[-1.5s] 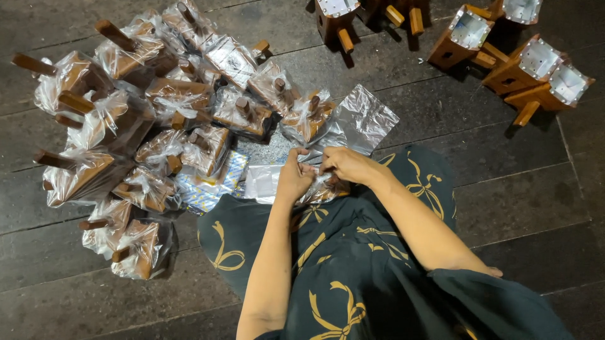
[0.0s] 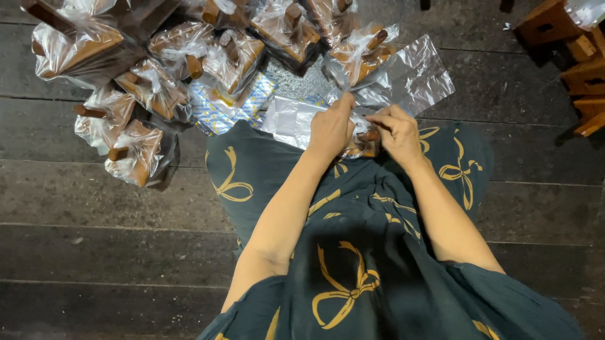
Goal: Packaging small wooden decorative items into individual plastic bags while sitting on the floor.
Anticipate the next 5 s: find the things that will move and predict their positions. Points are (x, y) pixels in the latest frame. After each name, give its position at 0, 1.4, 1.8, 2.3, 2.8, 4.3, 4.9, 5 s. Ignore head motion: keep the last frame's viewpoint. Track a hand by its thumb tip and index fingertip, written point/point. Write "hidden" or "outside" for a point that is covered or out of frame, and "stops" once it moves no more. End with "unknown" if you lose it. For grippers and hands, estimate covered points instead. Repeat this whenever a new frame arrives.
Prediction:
wooden ornament wrapped in plastic: (362, 140) outside outside outside stops
clear plastic bag: (411, 77) (411, 77) (411, 77) (371, 124) (349, 153) (401, 179) (362, 145) (360, 154)
left hand: (346, 121)/(350, 109) outside outside (349, 137)/(336, 82) (330, 133)/(337, 126) (358, 149)/(357, 139) (344, 140)/(339, 139) (352, 146)/(337, 147)
right hand: (372, 121)/(366, 119) (396, 116)/(395, 108) (385, 113)/(398, 93) (375, 133)/(378, 122) (374, 142)/(379, 113) (421, 140)/(410, 149) (389, 134)/(392, 123) (356, 148)/(358, 139)

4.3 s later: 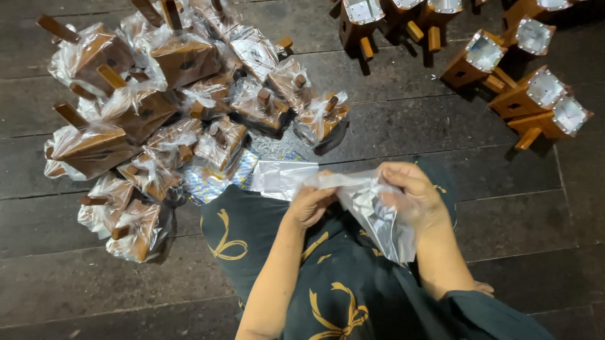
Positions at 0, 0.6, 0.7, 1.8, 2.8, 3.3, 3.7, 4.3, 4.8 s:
clear plastic bag: (378, 208) (339, 185) (339, 193) (344, 204) (313, 196) (313, 201) (298, 182) (327, 207) (326, 168)
left hand: (335, 188)/(333, 180) (322, 183)/(318, 184) (330, 187)/(318, 191) (327, 188)/(315, 194) (298, 183)/(285, 189) (315, 190)/(298, 191) (247, 179)/(237, 185) (316, 189)/(316, 196) (279, 171)/(283, 168)
right hand: (381, 171)/(375, 180) (355, 171)/(355, 162) (332, 187)/(332, 180) (325, 193)/(323, 192) (333, 182)/(335, 184) (321, 191)/(324, 193) (354, 181)/(355, 180) (323, 196)/(328, 198) (377, 162)/(365, 145)

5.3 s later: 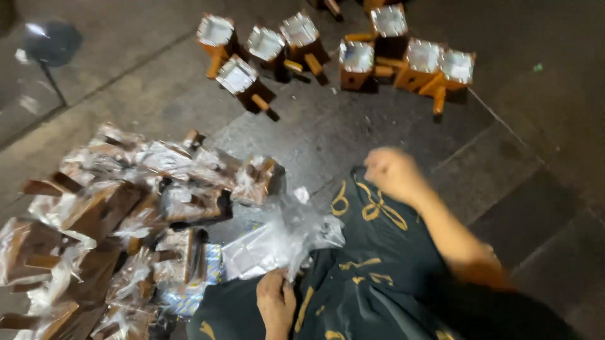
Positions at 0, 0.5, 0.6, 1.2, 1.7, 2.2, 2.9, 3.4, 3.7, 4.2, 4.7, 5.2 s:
clear plastic bag: (304, 229) (315, 221) (317, 222) (318, 225) (278, 258) (278, 255) (272, 270) (288, 264) (285, 256) (290, 245) (293, 246) (282, 246)
wooden ornament with handle and metal top: (452, 74) (452, 70) (452, 72) (408, 118) (320, 246) (299, 306) (282, 280) (280, 274) (278, 263) (288, 250) (286, 254) (269, 264)
left hand: (284, 280)/(287, 276) (296, 266)/(300, 276) (292, 266)/(299, 269) (270, 271)/(278, 264) (270, 277)/(256, 266) (266, 296)/(253, 281) (273, 310)/(266, 303) (296, 293)/(288, 285) (286, 288)/(277, 278) (269, 283)/(270, 277) (264, 266)/(276, 263) (256, 278)/(267, 276)
right hand: (372, 171)/(372, 162) (432, 93)/(464, 89) (434, 100)/(465, 93) (413, 148)/(421, 128) (358, 261)/(352, 245) (331, 285)/(300, 259) (323, 265)/(297, 240) (307, 259)/(284, 234) (303, 255)/(283, 229) (320, 227)/(327, 222) (315, 238)/(318, 229) (310, 220)/(318, 224)

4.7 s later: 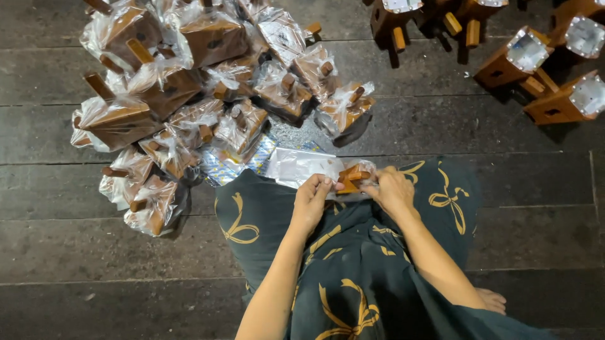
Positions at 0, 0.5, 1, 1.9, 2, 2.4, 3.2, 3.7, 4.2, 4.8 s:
clear plastic bag: (352, 179) (358, 170) (355, 173) (346, 170) (345, 174) (347, 176) (337, 179) (338, 176) (342, 174) (345, 175)
wooden ornament with handle and metal top: (354, 179) (353, 174) (358, 174) (347, 174) (347, 179) (348, 183) (339, 184) (340, 178) (345, 176) (345, 178)
left hand: (328, 177)/(338, 182) (327, 180)/(334, 184) (337, 164)/(340, 175) (336, 155)/(337, 147) (340, 152)/(342, 146) (340, 173)/(337, 160) (329, 167)/(334, 148) (318, 172)/(321, 166) (329, 161)/(334, 164) (339, 159)/(339, 147)
right hand: (367, 188)/(373, 183) (394, 165)/(397, 173) (390, 151)/(386, 150) (349, 144)/(345, 146) (343, 152)/(342, 154) (356, 152)/(355, 142) (347, 170)/(341, 162) (361, 164)/(358, 163) (364, 154)/(362, 154) (339, 157)/(339, 153)

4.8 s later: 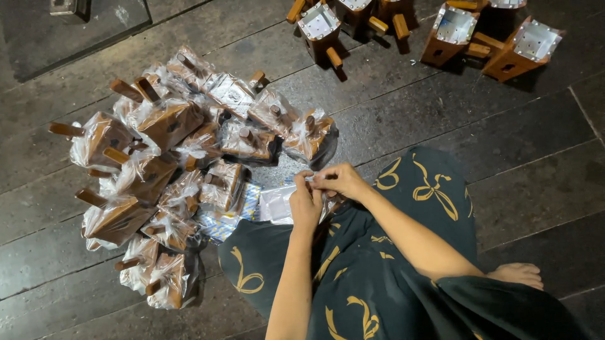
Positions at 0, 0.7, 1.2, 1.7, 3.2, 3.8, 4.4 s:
clear plastic bag: (327, 199) (328, 200) (327, 200) (327, 199) (104, 145) (142, 184) (142, 184)
wooden ornament with handle and metal top: (328, 202) (330, 202) (328, 202) (329, 201) (104, 145) (142, 184) (142, 184)
stack of clear plastic bags: (276, 204) (276, 204) (276, 204) (276, 204) (276, 204) (291, 195) (298, 191)
left hand: (316, 187)/(311, 177) (317, 189)/(309, 175) (316, 186)/(318, 181) (309, 190)/(307, 189) (112, 150)/(75, 140) (228, 219)/(198, 216) (257, 226)/(249, 221)
right hand: (312, 186)/(312, 183) (322, 189)/(322, 184) (322, 182)/(321, 178) (333, 182)/(333, 178) (342, 177)/(343, 172) (333, 177)/(336, 172) (343, 172)/(346, 169)

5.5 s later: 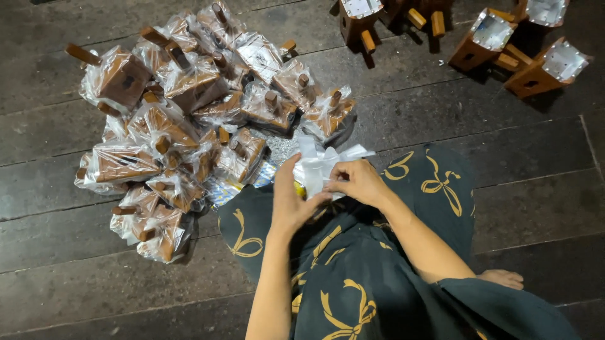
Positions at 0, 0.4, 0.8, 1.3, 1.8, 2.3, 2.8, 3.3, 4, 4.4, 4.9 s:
stack of clear plastic bags: (321, 165) (322, 172) (324, 183) (322, 176) (331, 179) (329, 176) (318, 169) (326, 168) (335, 168) (358, 158) hidden
clear plastic bag: hidden hidden hidden hidden (365, 175) (380, 163) (380, 172) (354, 180) (275, 192) (315, 182) (312, 168)
left hand: (332, 198)/(299, 154) (331, 185)/(328, 165) (302, 195)/(309, 183) (329, 200)/(303, 164) (323, 194)/(320, 175) (320, 197)/(305, 149) (329, 222)/(322, 203) (308, 182)/(307, 189) (270, 161)/(272, 178) (315, 184)/(304, 179) (248, 180)/(253, 177)
right hand: (326, 187)/(330, 183) (342, 161)/(344, 167) (369, 141)/(351, 147) (347, 189)/(343, 163) (353, 165)/(371, 147) (398, 156)/(400, 152) (438, 146)/(435, 156) (399, 153)/(400, 138) (341, 188)/(338, 179) (316, 188)/(316, 183) (363, 156)/(366, 148)

